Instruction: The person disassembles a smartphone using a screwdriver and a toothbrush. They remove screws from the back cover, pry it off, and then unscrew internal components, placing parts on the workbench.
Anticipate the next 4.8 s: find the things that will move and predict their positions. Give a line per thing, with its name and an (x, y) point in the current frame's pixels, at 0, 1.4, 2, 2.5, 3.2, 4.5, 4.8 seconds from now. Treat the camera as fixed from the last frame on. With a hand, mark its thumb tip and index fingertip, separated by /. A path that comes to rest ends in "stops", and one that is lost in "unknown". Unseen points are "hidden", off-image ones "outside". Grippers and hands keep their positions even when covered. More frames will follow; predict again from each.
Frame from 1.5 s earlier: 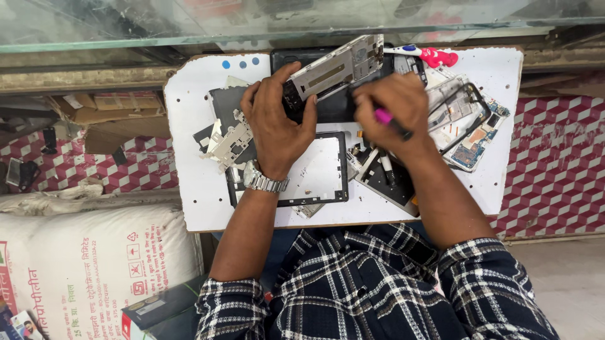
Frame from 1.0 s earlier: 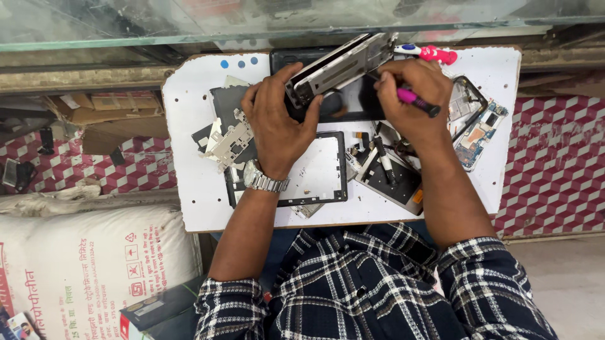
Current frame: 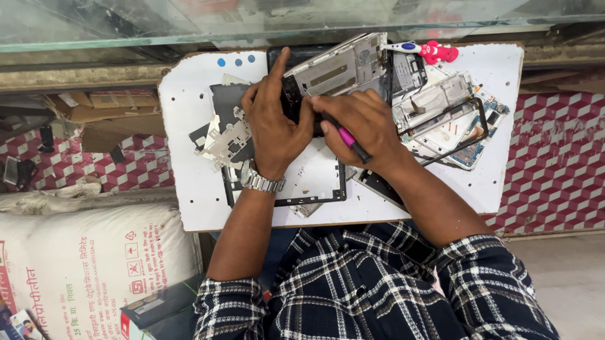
pink and black screwdriver: (345, 136) (347, 130) (350, 126) (389, 103) (392, 106) (359, 116) (382, 101)
left hand: (306, 99)/(281, 53) (297, 94)/(288, 54) (296, 94)/(286, 52) (296, 94)/(285, 51) (290, 102)/(277, 53) (298, 103)/(288, 55) (296, 101)/(287, 55)
right hand: (326, 123)/(320, 100) (323, 114)/(320, 105) (332, 112)/(329, 109) (365, 80)/(361, 80) (370, 84)/(367, 82) (332, 91)/(328, 85) (364, 76)/(363, 72)

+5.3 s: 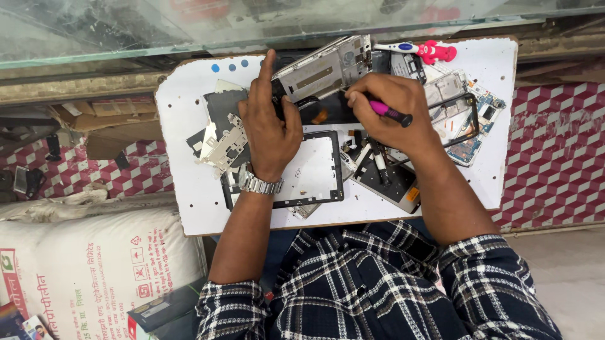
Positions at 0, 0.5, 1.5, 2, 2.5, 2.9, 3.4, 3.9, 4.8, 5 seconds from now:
pink and black screwdriver: (379, 108) (387, 93) (409, 83) (401, 98) (417, 87) (402, 100) (340, 154) (352, 133) (385, 118) (381, 119)
silver phone chassis with orange flex cable: (320, 72) (321, 67) (313, 79) (319, 92) (330, 86) (312, 147) (305, 141) (311, 113) hidden hidden
bunch of thin grey and silver metal plates: (224, 130) (224, 130) (224, 130) (224, 130) (236, 133) (223, 135) (201, 133) (222, 131) (323, 97) (319, 97)
black plastic cover strip: (196, 141) (196, 141) (196, 141) (196, 141) (196, 141) (196, 141) (196, 141) (206, 138) (226, 133) (226, 132)
left hand: (285, 102)/(265, 55) (284, 101)/(266, 54) (273, 105)/(268, 62) (272, 110)/(263, 65) (230, 143)/(193, 121) (249, 160)/(204, 131) (217, 159)/(171, 130) (238, 168)/(190, 132) (230, 148)/(203, 118) (232, 145)/(211, 127)
right hand: (354, 94)/(354, 94) (362, 78)/(358, 81) (378, 69)/(384, 46) (363, 77)/(371, 70) (381, 68)/(381, 66) (382, 80)/(376, 69) (318, 163)/(309, 128) (332, 138)/(332, 97) (363, 95)/(360, 86) (357, 95)/(355, 88)

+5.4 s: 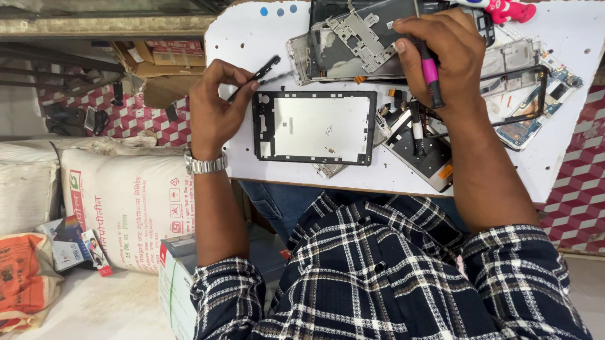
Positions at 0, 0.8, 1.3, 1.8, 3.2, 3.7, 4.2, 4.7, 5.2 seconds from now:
pink and black screwdriver: (429, 70) (394, 92) (394, 93) (393, 88) (443, 93) (400, 80) (380, 89) (407, 72) (420, 61)
bunch of thin grey and silver metal plates: (361, 40) (353, 35) (353, 38) (354, 37) (352, 11) stops
black plastic cover strip: (255, 77) (298, 42) (288, 39) (279, 40) stops
small blue circuit board: (276, 78) hidden hidden (250, 78) stops
silver phone midframe with black strips: (300, 59) (282, 61) (273, 62) (254, 63) (350, 40) (365, 16) (368, 19) (368, 17) (363, 13)
left hand: (255, 81)/(242, 78) (296, 83)/(279, 44) (285, 81)/(266, 50) (219, 77)/(213, 38) (295, 51)/(295, 30) (332, 51)/(310, 7) (333, 51)/(325, 9) (335, 49)/(324, 10) (336, 48)/(321, 7)
right hand: (406, 38)/(406, 29) (367, 73)/(370, 60) (362, 73)/(368, 61) (361, 73)/(368, 58) (426, 59)/(434, 26) (378, 55)/(375, 26) (362, 64)/(357, 39) (387, 38)/(382, 12) (407, 28)/(398, 5)

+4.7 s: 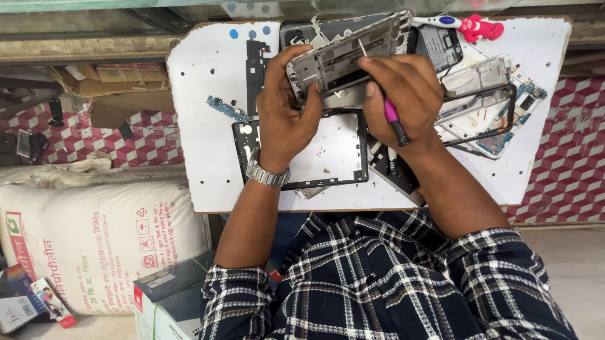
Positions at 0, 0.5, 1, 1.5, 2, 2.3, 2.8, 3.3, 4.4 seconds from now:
pink and black screwdriver: (389, 110) (400, 99) (377, 109) (357, 121) (377, 124) (382, 113) (382, 116) (381, 109) (402, 104)
right hand: (367, 76)/(362, 53) (386, 67)/(377, 46) (362, 80)/(351, 63) (343, 97)/(330, 77) (352, 108)/(343, 105) (357, 94)/(344, 87) (353, 97)/(347, 99) (352, 85)/(341, 78) (376, 85)/(369, 93)

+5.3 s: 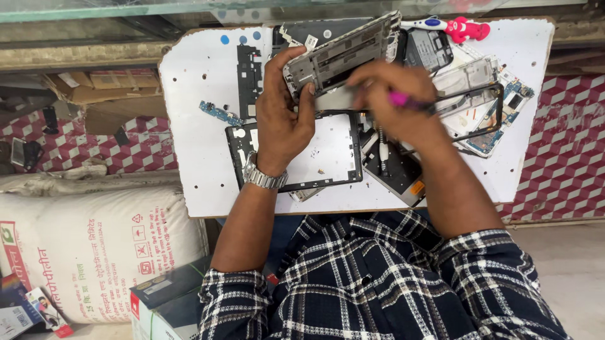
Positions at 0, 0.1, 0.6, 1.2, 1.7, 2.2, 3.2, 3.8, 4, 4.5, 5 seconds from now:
pink and black screwdriver: (398, 98) (441, 76) (449, 74) (421, 91) (423, 95) (401, 101) (384, 96) (359, 120) (385, 101) (378, 116) (385, 110)
right hand: (377, 79)/(358, 84) (412, 57)/(390, 62) (419, 53)/(399, 56) (406, 54)/(390, 38) (405, 72)/(390, 76) (392, 64)/(370, 52) (375, 56)/(356, 47) (336, 96)/(323, 88) (367, 61)/(348, 57) (352, 96)/(338, 98) (353, 84)/(336, 82)

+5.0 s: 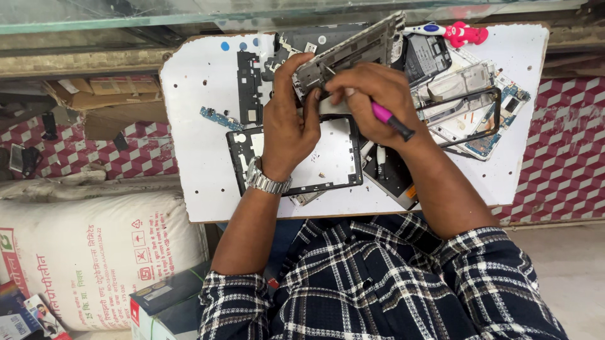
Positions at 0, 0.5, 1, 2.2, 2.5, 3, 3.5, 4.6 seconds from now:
pink and black screwdriver: (382, 113) (373, 120) (418, 91) (384, 105) (349, 123) (379, 100) (376, 97) (353, 117)
silver phone midframe with black strips: (348, 57) (350, 60) (332, 57) (341, 59) stops
left hand: (316, 91)/(304, 55) (313, 92)/(305, 58) (305, 86)/(286, 57) (307, 88)/(300, 47) (306, 87)/(300, 46) (306, 82)/(298, 42) (306, 86)/(296, 48) (306, 87)/(298, 48)
right hand: (349, 88)/(333, 87) (346, 103)/(333, 100) (377, 65)/(394, 55) (370, 78)/(359, 55) (339, 103)/(325, 84) (360, 76)/(348, 55) (363, 72)/(356, 48) (339, 98)/(326, 74)

